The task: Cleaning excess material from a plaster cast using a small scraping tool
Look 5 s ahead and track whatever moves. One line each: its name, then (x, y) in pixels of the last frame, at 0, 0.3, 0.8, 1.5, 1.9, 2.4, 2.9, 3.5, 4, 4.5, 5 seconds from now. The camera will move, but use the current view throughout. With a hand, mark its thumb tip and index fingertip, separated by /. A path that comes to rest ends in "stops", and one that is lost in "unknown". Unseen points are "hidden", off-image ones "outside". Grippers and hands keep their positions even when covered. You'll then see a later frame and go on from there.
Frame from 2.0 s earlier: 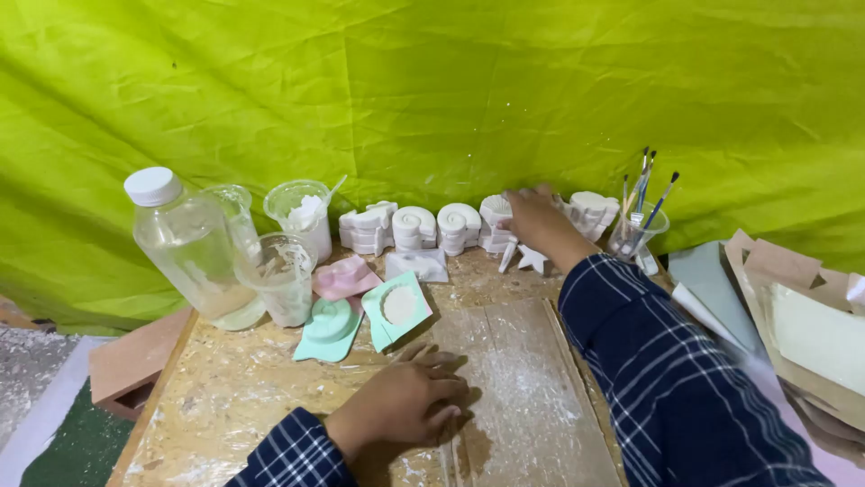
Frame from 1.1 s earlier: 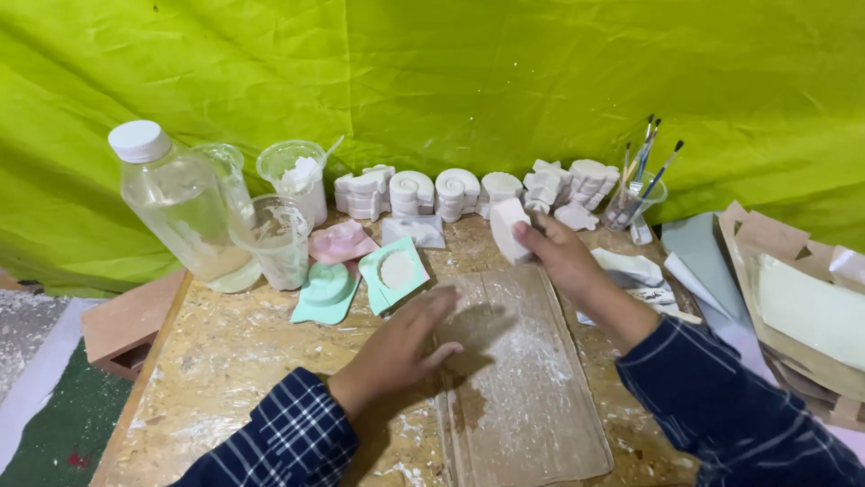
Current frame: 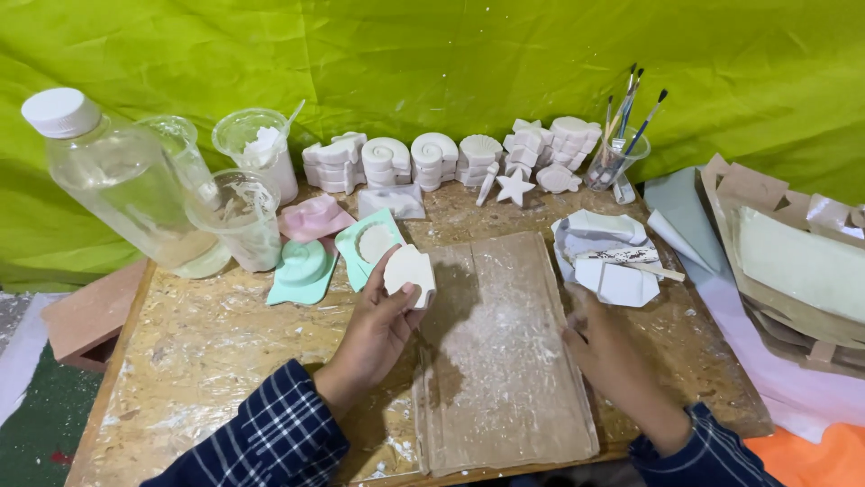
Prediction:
white plaster shell cast: (408, 275) (371, 255) (321, 230) (441, 316) (442, 324) (434, 302) (446, 317) (452, 306) (453, 316) stops
cardboard mat with blue and brown sides: (497, 349) (561, 288) (501, 385) (476, 360) stops
wooden scraping stick: (658, 269) (658, 269) (658, 269) (658, 269) (644, 259) (664, 251) (550, 244) (520, 276) (487, 291) (472, 302) (470, 305)
left hand: (409, 288)/(396, 246) (375, 266)/(363, 225) (322, 240)/(302, 197) (446, 338)/(446, 295) (446, 342)/(449, 306) (439, 317)/(436, 280) (452, 338)/(451, 288) (460, 308)/(451, 290) (460, 330)/(456, 289) (457, 332)/(449, 287) (458, 330)/(446, 284)
right hand: (561, 333)/(568, 282) (642, 276)/(639, 243) outside/(496, 442) (646, 249)/(636, 242) (660, 271)/(665, 267) (719, 254)/(703, 273) (572, 267)/(567, 274) (532, 289)/(526, 275) (507, 314)/(503, 304) (492, 320)/(497, 318) (494, 328)/(499, 324)

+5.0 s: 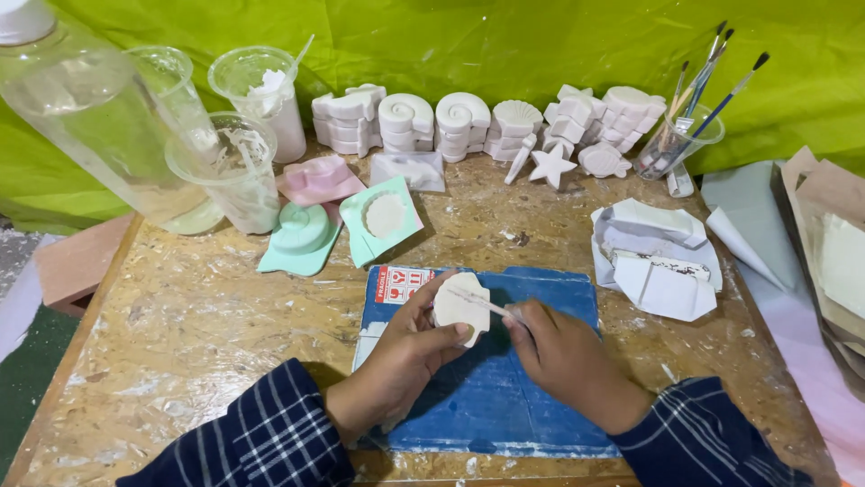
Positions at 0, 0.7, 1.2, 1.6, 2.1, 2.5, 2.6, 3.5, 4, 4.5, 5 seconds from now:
wooden scraping stick: (485, 304) (482, 315) (477, 321) (489, 309) (489, 311) (481, 322) (485, 316) (477, 326) (478, 328) (485, 318) (482, 318)
left hand: (466, 329)/(459, 273) (462, 331)/(451, 266) (462, 333)/(445, 267) (469, 343)/(447, 268) (475, 344)/(450, 264) (475, 340)/(435, 260) (477, 341)/(437, 261) (475, 344)/(433, 278) stops
right hand: (509, 329)/(516, 324) (510, 339)/(512, 331) (503, 348)/(505, 341) (508, 336)/(510, 328) (508, 338)/(510, 327) (502, 352)/(505, 337) (505, 342)/(507, 333) (497, 356)/(497, 342) (496, 355)/(500, 344) (497, 345)/(503, 336) (497, 345)/(503, 340)

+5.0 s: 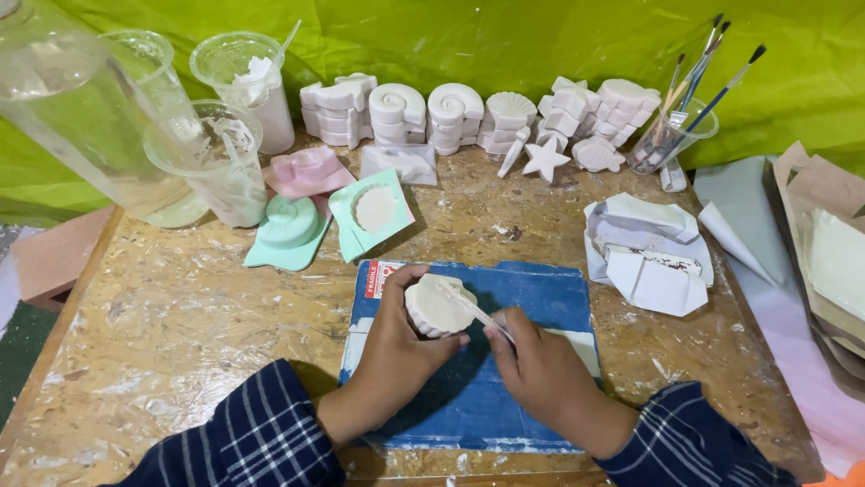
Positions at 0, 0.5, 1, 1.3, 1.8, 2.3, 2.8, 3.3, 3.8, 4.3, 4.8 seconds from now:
wooden scraping stick: (474, 310) (467, 320) (460, 327) (466, 320) (483, 292) (479, 308) (474, 306) (479, 304) (480, 298) (478, 309) (471, 319)
left hand: (466, 341)/(430, 272) (468, 345)/(434, 278) (468, 337)/(432, 273) (465, 335)/(429, 273) (439, 340)/(422, 274) (461, 332)/(430, 274) (466, 339)/(430, 281) (464, 336)/(428, 257) (459, 337)/(432, 260) (459, 336)/(426, 254) (467, 344)/(426, 271)
right hand: (489, 337)/(495, 332) (487, 349)/(493, 340) (488, 355)/(489, 345) (489, 349)/(491, 341) (499, 319)/(501, 319) (495, 341)/(495, 324) (494, 342)/(494, 325) (494, 335)/(495, 321) (495, 331)/(495, 319) (492, 338)/(492, 327) (489, 353)/(489, 333)

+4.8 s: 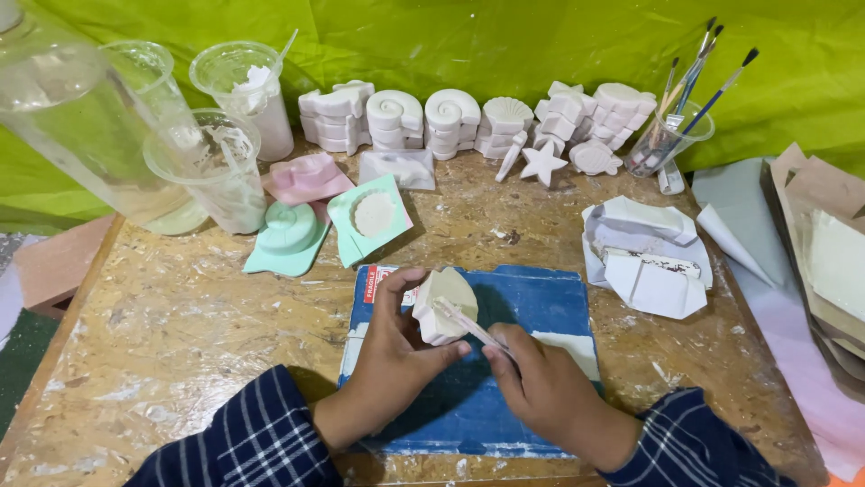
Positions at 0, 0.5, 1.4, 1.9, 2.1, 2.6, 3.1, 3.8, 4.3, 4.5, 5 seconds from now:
white plaster shell cast: (445, 304) (448, 308) (447, 308) (443, 305) (442, 305) (444, 306) (450, 313) (464, 337) (458, 324) (455, 319) (451, 311)
wooden scraping stick: (470, 325) (475, 324) (472, 329) (479, 310) (480, 309) (465, 336) (504, 287) (505, 311) (487, 306) (480, 310) (478, 306)
left hand: (467, 350)/(425, 277) (470, 354)/(426, 285) (468, 354)/(427, 289) (465, 349)/(424, 289) (466, 349)/(424, 290) (464, 353)/(423, 294) (470, 360)/(428, 286) (471, 342)/(480, 315) (458, 328)/(457, 273) (448, 325)/(452, 275) (440, 325)/(438, 273)
right hand: (489, 359)/(489, 339) (491, 357)/(491, 337) (490, 358)/(490, 338) (496, 342)/(496, 329) (497, 338)/(496, 330) (492, 368)/(489, 349) (510, 322)/(496, 317) (486, 343)/(483, 321) (507, 333)/(501, 305) (502, 339)/(500, 314) (503, 338)/(501, 313)

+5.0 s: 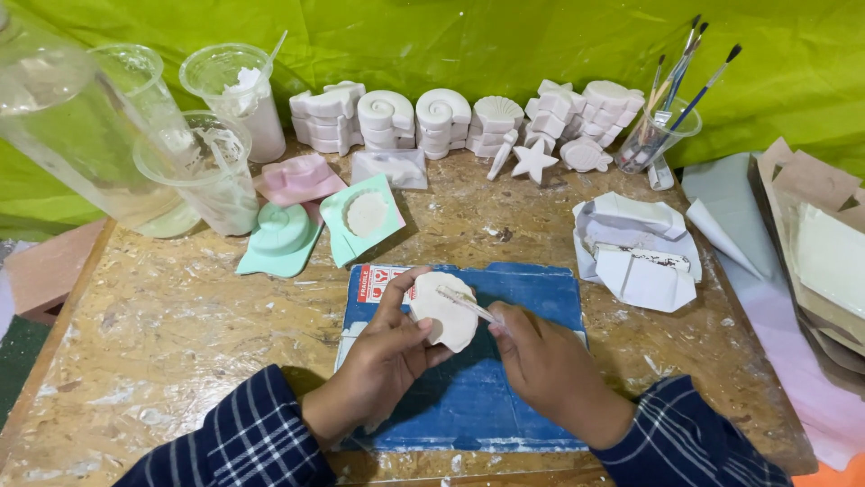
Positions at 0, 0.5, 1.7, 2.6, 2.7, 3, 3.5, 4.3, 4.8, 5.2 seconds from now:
wooden scraping stick: (470, 306) (475, 312) (476, 316) (467, 332) (475, 316) (472, 318) (472, 320) (474, 311) (464, 330) (477, 304)
left hand: (432, 325)/(429, 274) (430, 322)/(418, 276) (451, 346)/(418, 284) (457, 354)/(411, 292) (459, 353)/(413, 291) (458, 353)/(412, 292) (458, 353)/(411, 294) (457, 354)/(416, 297) (462, 358)/(419, 301) (461, 363)/(421, 304)
right hand: (496, 337)/(493, 312) (494, 344)/(490, 325) (491, 349)/(489, 332) (484, 363)/(483, 339) (492, 346)/(489, 330) (492, 349)/(488, 334) (486, 350)/(486, 339) (489, 344)/(488, 338) (489, 361)/(483, 339) (495, 337)/(494, 327)

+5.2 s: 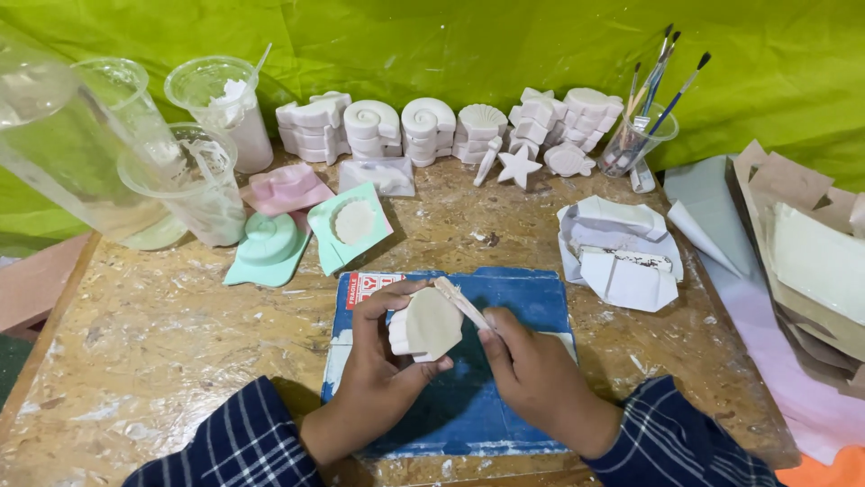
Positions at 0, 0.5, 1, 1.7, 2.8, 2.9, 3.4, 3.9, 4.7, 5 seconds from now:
white plaster shell cast: (426, 325) (429, 321) (429, 322) (417, 301) (413, 327) (414, 331) (415, 345) (420, 354) stops
wooden scraping stick: (465, 306) (449, 343) (447, 349) (478, 301) (435, 348) (441, 337) (434, 358) (438, 355) (448, 338) (456, 334)
left hand: (449, 364)/(408, 306) (449, 364)/(410, 304) (449, 363)/(412, 303) (399, 308)/(401, 267) (385, 291)/(437, 286) (390, 293)/(444, 292) (401, 299)/(457, 309) (408, 304)/(462, 321) (398, 305)/(449, 309) (399, 307)/(454, 313)
right hand: (483, 338)/(482, 328) (473, 366)/(466, 346) (474, 378)/(467, 356) (499, 329)/(492, 312) (466, 366)/(456, 349) (474, 353)/(460, 330) (471, 369)/(468, 361) (475, 360)/(471, 349) (479, 361)/(474, 343) (480, 357)/(477, 334)

